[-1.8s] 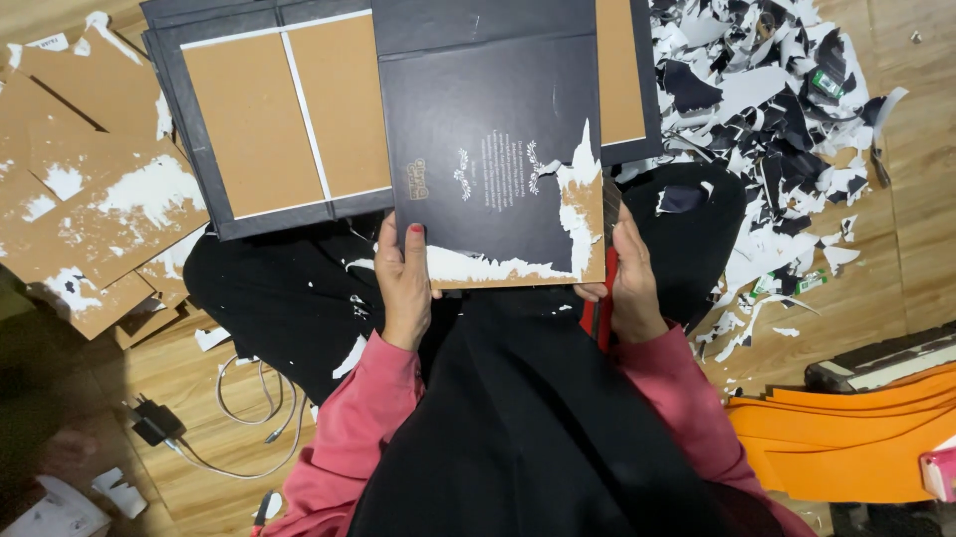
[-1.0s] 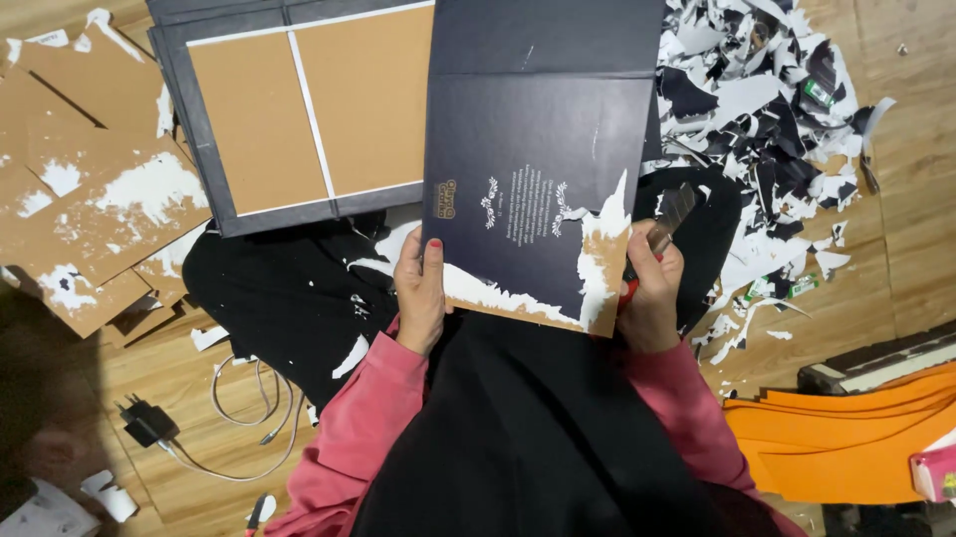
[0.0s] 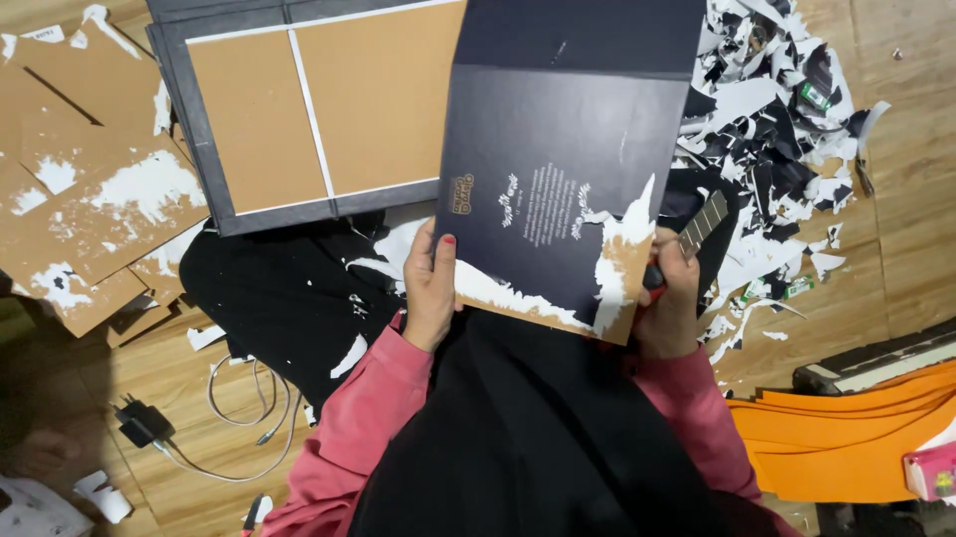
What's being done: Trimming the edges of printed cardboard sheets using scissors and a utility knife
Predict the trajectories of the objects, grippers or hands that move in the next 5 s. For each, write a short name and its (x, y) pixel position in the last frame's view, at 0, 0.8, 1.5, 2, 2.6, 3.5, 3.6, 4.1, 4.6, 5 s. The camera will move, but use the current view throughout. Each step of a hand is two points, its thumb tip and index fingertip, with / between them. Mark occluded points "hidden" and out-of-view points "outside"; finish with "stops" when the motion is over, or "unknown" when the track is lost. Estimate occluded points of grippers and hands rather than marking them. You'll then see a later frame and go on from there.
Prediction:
navy printed cardboard cover: (562, 167) (565, 174) (619, 226) (586, 156) (546, 181) (461, 140) stops
red utility knife: (669, 261) (686, 268) (714, 239) (729, 224) (696, 218) (587, 240) (582, 233) (567, 233) stops
left hand: (446, 237)/(452, 215) (446, 239)/(456, 219) (480, 253)/(501, 237) (565, 277)/(611, 282) (475, 223)/(481, 234) (508, 234)/(456, 146) (537, 231)/(510, 131) (495, 185)/(507, 122) stops
right hand: (661, 235)/(637, 234) (649, 242)/(644, 244) (682, 231)/(651, 223) (748, 165)/(791, 146) (688, 159)/(710, 152) (579, 246)/(566, 236) (578, 242)/(561, 231) (568, 238)/(554, 239) (563, 235)/(553, 245) (563, 230)/(549, 245)

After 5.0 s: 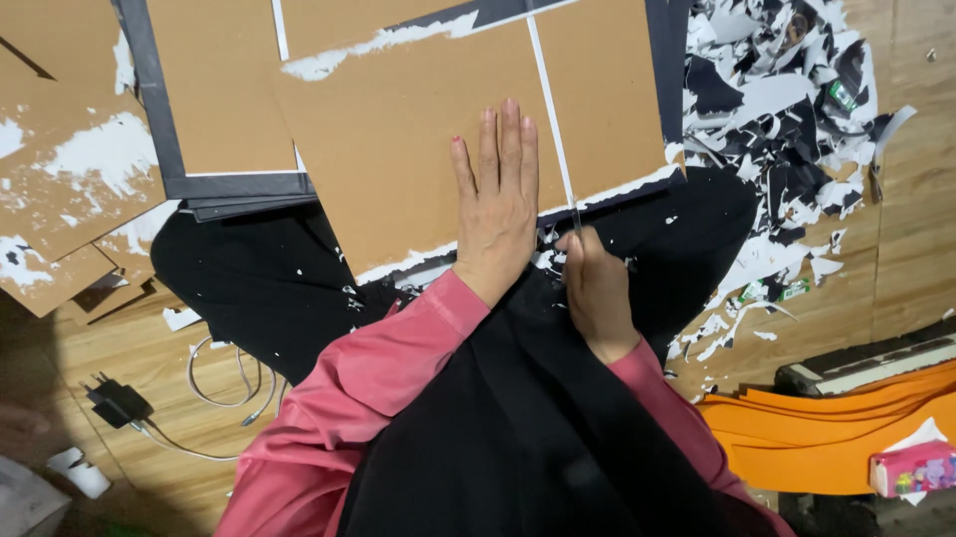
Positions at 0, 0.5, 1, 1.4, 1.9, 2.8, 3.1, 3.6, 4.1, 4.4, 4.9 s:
navy printed cardboard cover: (472, 134) (482, 141) (481, 174) (535, 323) (495, 357) (412, 209) (372, 140) (297, 166) stops
small navy and brown cardboard panel: hidden hidden hidden hidden hidden (900, 165) outside (548, 163) (480, 168) (450, 158) (447, 146)
red utility knife: (578, 236) (575, 229) (604, 273) (822, 271) (722, 212) (875, 317) (880, 313) (638, 281) (576, 314) (587, 249) (537, 262)
left hand: (516, 183)/(527, 119) (538, 199)/(529, 121) (514, 202)/(534, 136) (536, 150)/(551, 201) (586, 160)/(517, 160) outside/(283, 57) outside/(217, 24) (468, 140)/(454, 128) (456, 169)/(414, 122) (438, 153)/(350, 82) (478, 137)/(428, 65)
right hand: (577, 239)/(559, 251) (571, 228)/(562, 219) (580, 257)/(574, 248) (736, 205)/(904, 146) (645, 198)/(691, 195) outside outside (598, 253)/(597, 264) (526, 292)/(529, 289) (591, 264)/(588, 219) (546, 273)/(532, 229)

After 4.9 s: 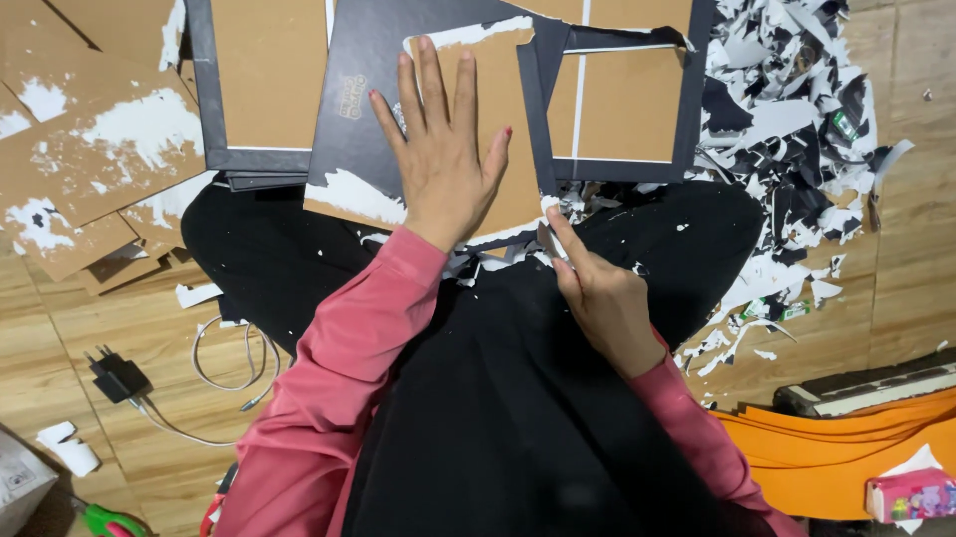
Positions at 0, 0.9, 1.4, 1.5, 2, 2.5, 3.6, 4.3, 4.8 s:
small navy and brown cardboard panel: (478, 131) (483, 134) (490, 135) (482, 157) (464, 161) (464, 165) (462, 168) (459, 175) (460, 176)
red utility knife: (556, 248) (561, 255) (593, 247) (619, 236) (596, 226) (576, 228) (578, 227) (618, 219) (575, 232)
left hand: (507, 126)/(468, 53) (511, 127)/(471, 52) (516, 141)/(481, 49) (543, 172)/(530, 50) (496, 101)/(459, 100) (488, 110)/(493, 92) (485, 114)/(492, 93) (494, 122)/(502, 106) (495, 123)/(503, 108)
right hand: (563, 259)/(553, 215) (567, 271)/(559, 219) (558, 231)/(552, 244) (580, 236)/(577, 230) (601, 235)/(590, 191) (582, 241)/(575, 195) (587, 235)/(575, 195) (626, 241)/(623, 184) (584, 244)/(571, 206)

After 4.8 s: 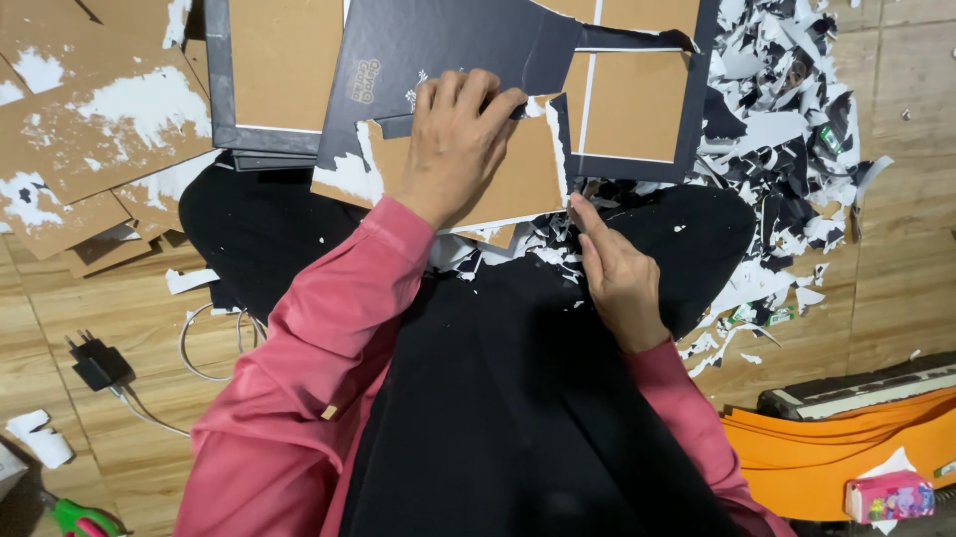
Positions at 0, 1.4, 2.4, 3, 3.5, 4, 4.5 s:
small navy and brown cardboard panel: (469, 164) (513, 247) (503, 239) (480, 309) (325, 386) (334, 344) (497, 225)
red utility knife: (580, 224) (607, 274) (621, 376) (552, 388) (589, 323) (556, 385) (636, 297)
left hand: (506, 113)/(515, 98) (521, 139)/(508, 190) (474, 143)/(454, 188) (424, 235)/(467, 257) (161, 260)/(318, 340) (216, 239)/(306, 290) (303, 191)/(394, 170)
right hand: (588, 237)/(577, 198) (621, 231)/(608, 189) (636, 346)/(593, 280) (553, 343)/(526, 277) (615, 260)/(606, 225) (539, 335)/(499, 317) (605, 260)/(606, 255)

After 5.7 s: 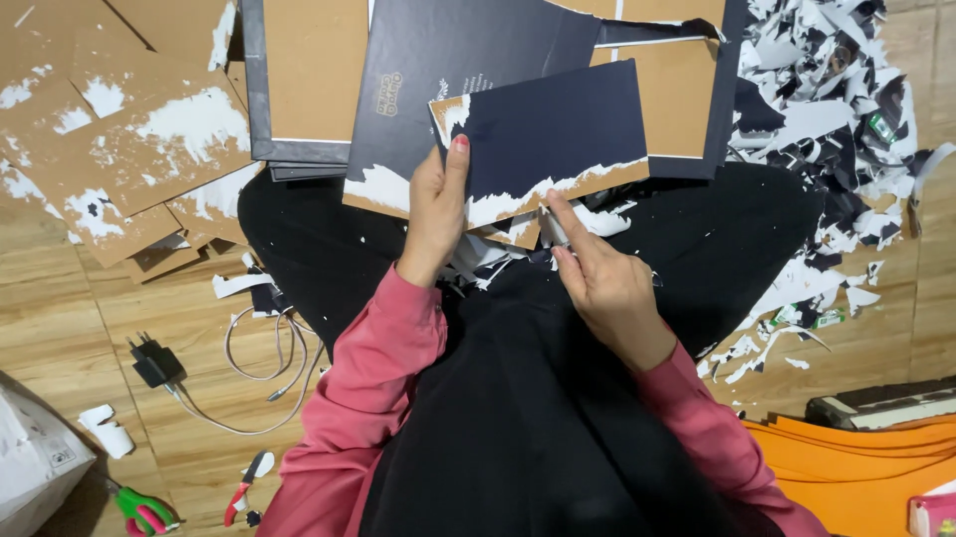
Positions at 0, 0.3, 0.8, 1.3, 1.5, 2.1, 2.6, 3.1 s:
red utility knife: (556, 239) (546, 232) (636, 185) (549, 231) (566, 231) (557, 228) (710, 187) (571, 236)
left hand: (455, 143)/(473, 172) (467, 144)/(474, 174) (472, 155)/(480, 175) (472, 157)/(479, 177) (471, 157)/(480, 178) (474, 161)/(479, 180) (477, 159)/(485, 179) (475, 166)/(482, 185)
right hand: (555, 249)/(546, 195) (551, 241)/(536, 195) (641, 195)/(637, 133) (553, 238)/(537, 192) (569, 220)/(549, 174) (554, 237)/(541, 188) (727, 173)/(737, 123) (572, 249)/(563, 198)

